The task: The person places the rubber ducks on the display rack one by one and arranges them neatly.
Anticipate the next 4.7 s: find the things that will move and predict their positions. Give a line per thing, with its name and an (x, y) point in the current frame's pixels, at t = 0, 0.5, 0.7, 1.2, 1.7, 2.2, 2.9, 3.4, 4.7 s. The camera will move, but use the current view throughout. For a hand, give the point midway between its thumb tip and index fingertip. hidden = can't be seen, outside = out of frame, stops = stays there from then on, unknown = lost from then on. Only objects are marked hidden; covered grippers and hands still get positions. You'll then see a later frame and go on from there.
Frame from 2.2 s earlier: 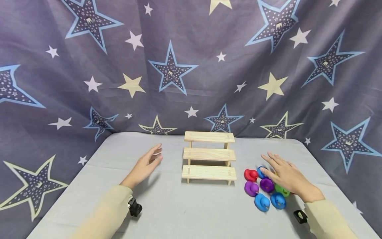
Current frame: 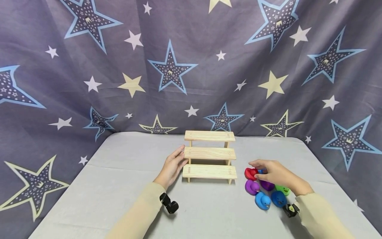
red rubber duck: (251, 174) (252, 174) (251, 173) (251, 173) (251, 171) (249, 158) (226, 143) (207, 135) (194, 133)
right hand: (247, 169) (246, 173) (246, 174) (245, 173) (245, 171) (243, 159) (219, 145) (201, 136) (190, 132)

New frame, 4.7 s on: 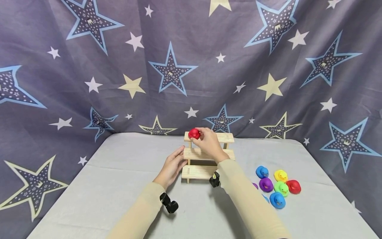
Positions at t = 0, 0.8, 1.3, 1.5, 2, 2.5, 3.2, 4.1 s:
right hand: (190, 133) (195, 134) (204, 136) (210, 138) (224, 147) (235, 161) (242, 186) (243, 186)

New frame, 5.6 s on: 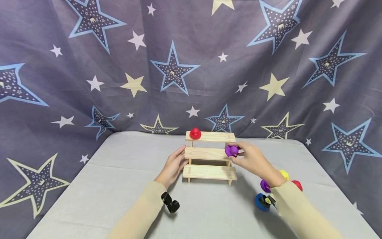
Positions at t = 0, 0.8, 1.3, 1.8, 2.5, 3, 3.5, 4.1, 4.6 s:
purple rubber duck: (232, 151) (214, 135) (211, 134) stops
right hand: (225, 150) (208, 135) (205, 133) (205, 133) (208, 133) (218, 135) (232, 142) (246, 154) (255, 167)

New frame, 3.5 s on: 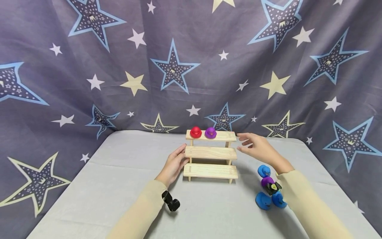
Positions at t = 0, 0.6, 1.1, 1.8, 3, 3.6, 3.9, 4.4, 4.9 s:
blue rubber duck: (264, 171) (264, 171) (263, 170) (264, 171) (257, 150) (240, 139) (234, 136) (227, 133) (225, 134)
right hand: (233, 141) (247, 153) (256, 166) (257, 169) (250, 149) (234, 137) (227, 134) (222, 131) (221, 132)

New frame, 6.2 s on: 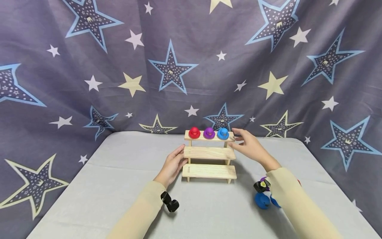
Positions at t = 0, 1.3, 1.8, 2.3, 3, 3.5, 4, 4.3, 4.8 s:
blue rubber duck: (262, 200) (262, 200) (262, 201) (262, 201) (259, 197) (252, 188) (233, 173) (219, 164) (203, 153)
right hand: (226, 136) (248, 179) (254, 197) (254, 201) (252, 197) (244, 187) (226, 172) (214, 164) (198, 153)

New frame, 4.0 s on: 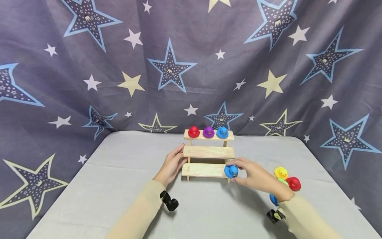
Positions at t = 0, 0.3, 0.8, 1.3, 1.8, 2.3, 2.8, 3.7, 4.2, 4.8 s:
blue rubber duck: (232, 171) (218, 162) (203, 152) (195, 149) stops
right hand: (225, 171) (213, 163) (197, 151) (190, 149) (189, 148) (189, 148) (190, 149) (211, 155) (232, 165) (248, 173)

